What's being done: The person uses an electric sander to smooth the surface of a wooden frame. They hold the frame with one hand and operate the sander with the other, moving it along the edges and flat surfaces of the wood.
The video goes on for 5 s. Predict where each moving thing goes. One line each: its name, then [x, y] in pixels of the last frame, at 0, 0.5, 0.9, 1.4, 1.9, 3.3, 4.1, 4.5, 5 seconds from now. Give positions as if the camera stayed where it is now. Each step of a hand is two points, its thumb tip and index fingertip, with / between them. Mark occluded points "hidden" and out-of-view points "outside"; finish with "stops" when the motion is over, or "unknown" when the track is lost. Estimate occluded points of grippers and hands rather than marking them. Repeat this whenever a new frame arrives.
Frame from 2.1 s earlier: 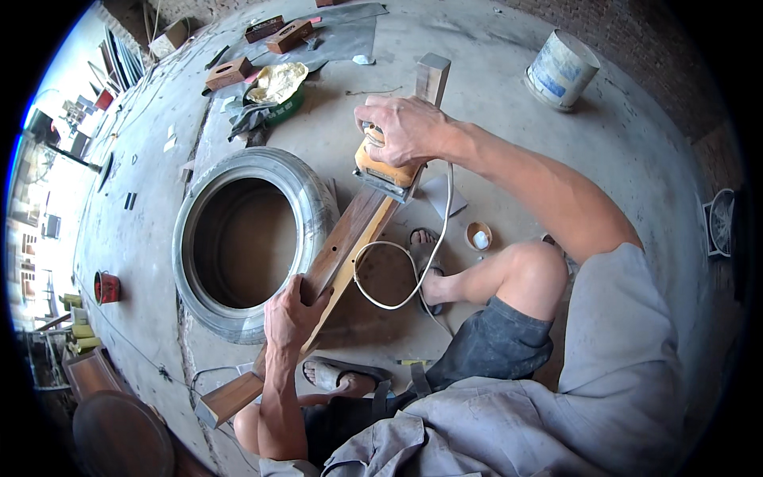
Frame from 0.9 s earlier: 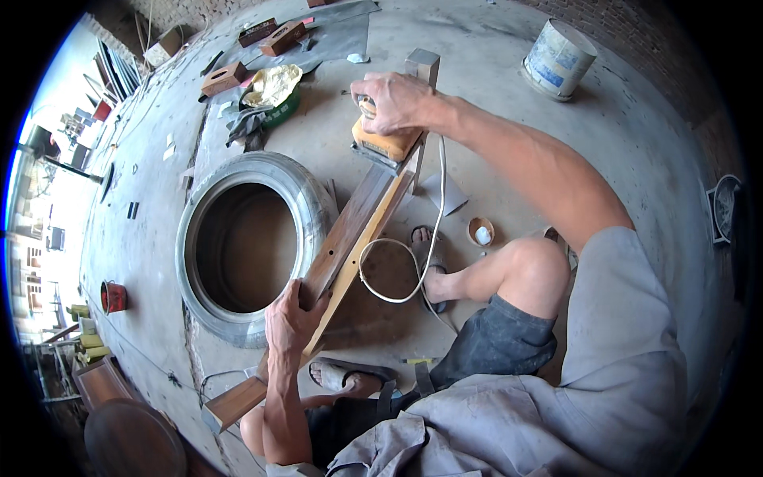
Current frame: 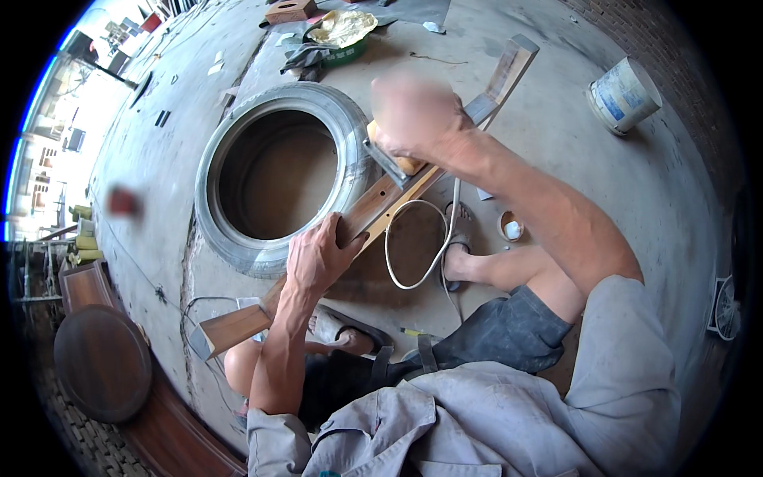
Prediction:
yellow electric palm sander: [397, 153] [386, 166] [414, 145] [413, 142] [404, 152] [452, 118] [373, 197] [368, 194] [433, 143]
wooden frame: [384, 200] [369, 215] [376, 208] [375, 210] [368, 214] [387, 198] [433, 167] [398, 189] [395, 196]
left hand: [363, 237]/[339, 226] [347, 254]/[321, 247] [343, 256]/[316, 250] [344, 256]/[314, 253] [339, 260]/[310, 259] [344, 258]/[316, 257] [381, 191]/[351, 145] [367, 195]/[365, 153] [424, 143]/[431, 112]
right hand: [387, 119]/[391, 104] [366, 139]/[365, 107] [387, 119]/[393, 92] [384, 126]/[381, 99] [377, 130]/[381, 104] [440, 93]/[442, 82] [401, 185]/[389, 151] [493, 12]/[496, 18] [521, 15]/[485, 34]

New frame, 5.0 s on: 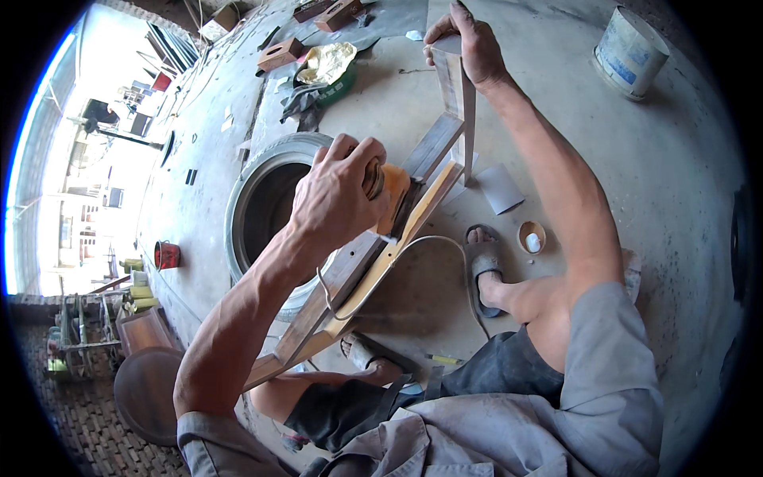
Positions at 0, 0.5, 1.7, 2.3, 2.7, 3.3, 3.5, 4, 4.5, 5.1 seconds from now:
yellow electric palm sander: [386, 196] [334, 244] [355, 219] [408, 145] [418, 125] [403, 156] [377, 185] [392, 177] [415, 153] [418, 122]
wooden frame: [372, 248] [366, 254] [369, 249] [383, 221] [386, 215] [376, 230] [370, 237] [376, 234] [377, 230] [383, 220]
left hand: [377, 198]/[377, 163] [325, 245]/[321, 213] [347, 222]/[343, 187] [402, 143]/[399, 110] [415, 120]/[411, 87] [395, 153]/[395, 119] [372, 184]/[372, 148] [382, 178]/[384, 143] [406, 152]/[406, 120] [418, 116]/[411, 78]

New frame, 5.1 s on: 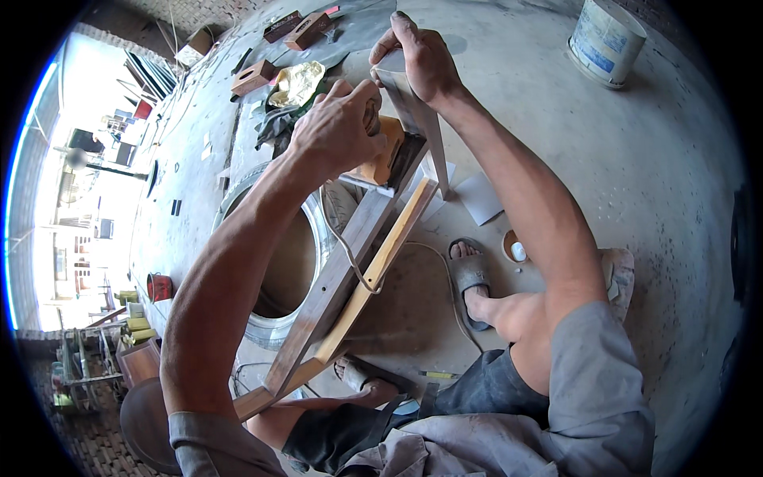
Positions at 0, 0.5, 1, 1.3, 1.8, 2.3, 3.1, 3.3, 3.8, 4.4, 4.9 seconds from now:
yellow electric palm sander: [383, 145] [391, 146] [382, 145] [374, 144] [381, 153] [361, 215] [385, 154] [368, 192] [344, 249] [341, 236] [355, 222]
wooden frame: [354, 253] [354, 254] [352, 256] [350, 257] [348, 259] [343, 270] [343, 271] [340, 275] [344, 284] stops
left hand: [381, 140]/[372, 99] [386, 137]/[376, 98] [381, 136]/[372, 91] [375, 137]/[365, 99] [379, 142]/[369, 107] [351, 212]/[346, 177] [380, 143]/[371, 108] [360, 192]/[353, 156] [337, 245]/[332, 215] [332, 241]/[327, 207] [345, 219]/[341, 186]
right hand: [399, 18]/[377, 61] [394, 20]/[377, 63] [379, 35]/[380, 60] [393, 16]/[374, 64] [397, 14]/[375, 63] [401, 13]/[380, 58] stops

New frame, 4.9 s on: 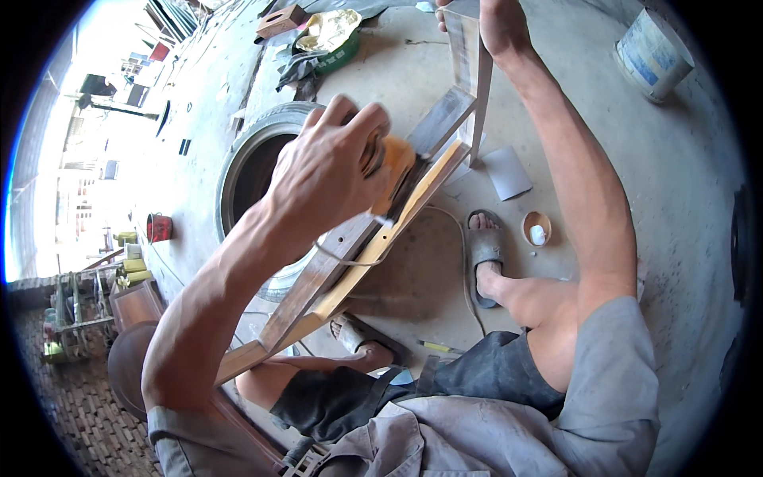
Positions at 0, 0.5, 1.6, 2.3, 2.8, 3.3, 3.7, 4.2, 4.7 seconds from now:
yellow electric palm sander: [390, 169] [359, 205] [436, 96] [425, 137] [451, 106] [414, 165] [380, 195] [369, 185] [436, 104]
wooden frame: [360, 236] [361, 252] [379, 202] [372, 222] [375, 212] [379, 234] [352, 264] [331, 266] [364, 220]
left hand: [379, 165]/[381, 127] [354, 200]/[353, 163] [436, 85]/[431, 48] [417, 129]/[413, 93] [455, 88]/[454, 51] [410, 156]/[401, 121] [381, 164]/[365, 138] [337, 205]/[320, 186] [355, 268]/[329, 267]
right hand: outside/[446, 3] outside/[450, 2] outside/[442, 8] outside/[447, 5] outside/[447, 0] outside [376, 252]/[383, 128] [379, 187]/[352, 127] [422, 86]/[420, 51]

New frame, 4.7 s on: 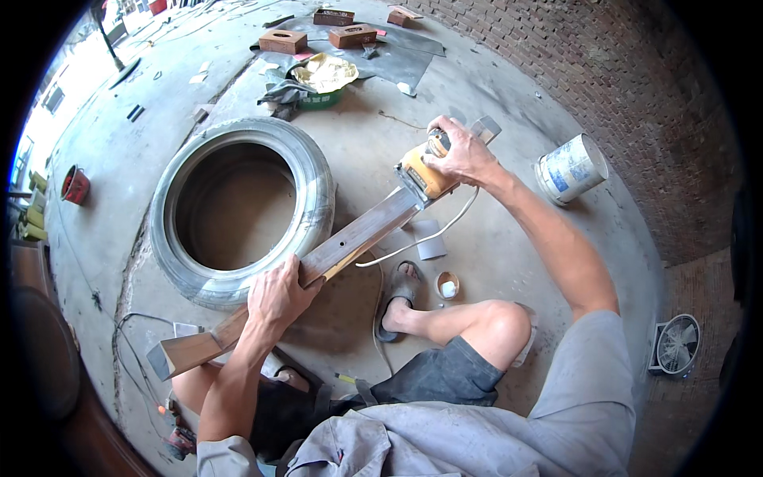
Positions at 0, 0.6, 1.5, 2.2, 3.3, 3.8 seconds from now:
yellow electric palm sander: [427, 171] [421, 158] [370, 209] [258, 293] [204, 316] [201, 312]
wooden frame: [355, 236] [354, 239] [314, 272] [290, 289] [190, 370] [193, 369]
left hand: [321, 280]/[293, 276] [320, 280]/[294, 274] [307, 284]/[291, 265] [127, 356]/[147, 321] [142, 337]/[142, 322] [146, 336]/[139, 321]
right hand: [425, 155]/[432, 132] [415, 143]/[424, 120] [363, 190]/[375, 156] [245, 274]/[249, 244] [189, 308]/[190, 273] [184, 305]/[190, 267]

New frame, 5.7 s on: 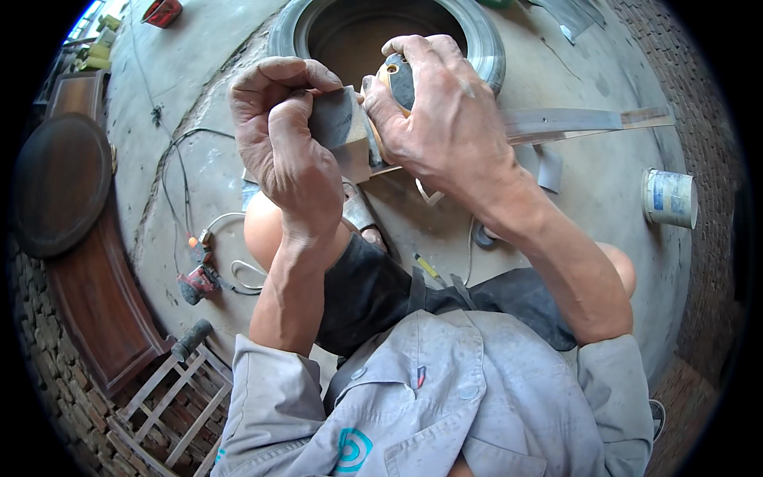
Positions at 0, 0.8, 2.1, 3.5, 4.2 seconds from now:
yellow electric palm sander: [389, 105] [393, 110] [499, 105] [487, 92] hidden
wooden frame: [519, 125] [519, 127] [450, 135] [466, 131] [546, 118]
left hand: [293, 100]/[297, 62] [289, 98]/[293, 60] [289, 109]/[288, 66] [275, 122]/[303, 97] [285, 124]/[299, 101]
right hand: [376, 85]/[401, 49] [377, 88]/[405, 54] [509, 69]/[520, 55] [488, 83]/[508, 54] [440, 97]/[454, 55]

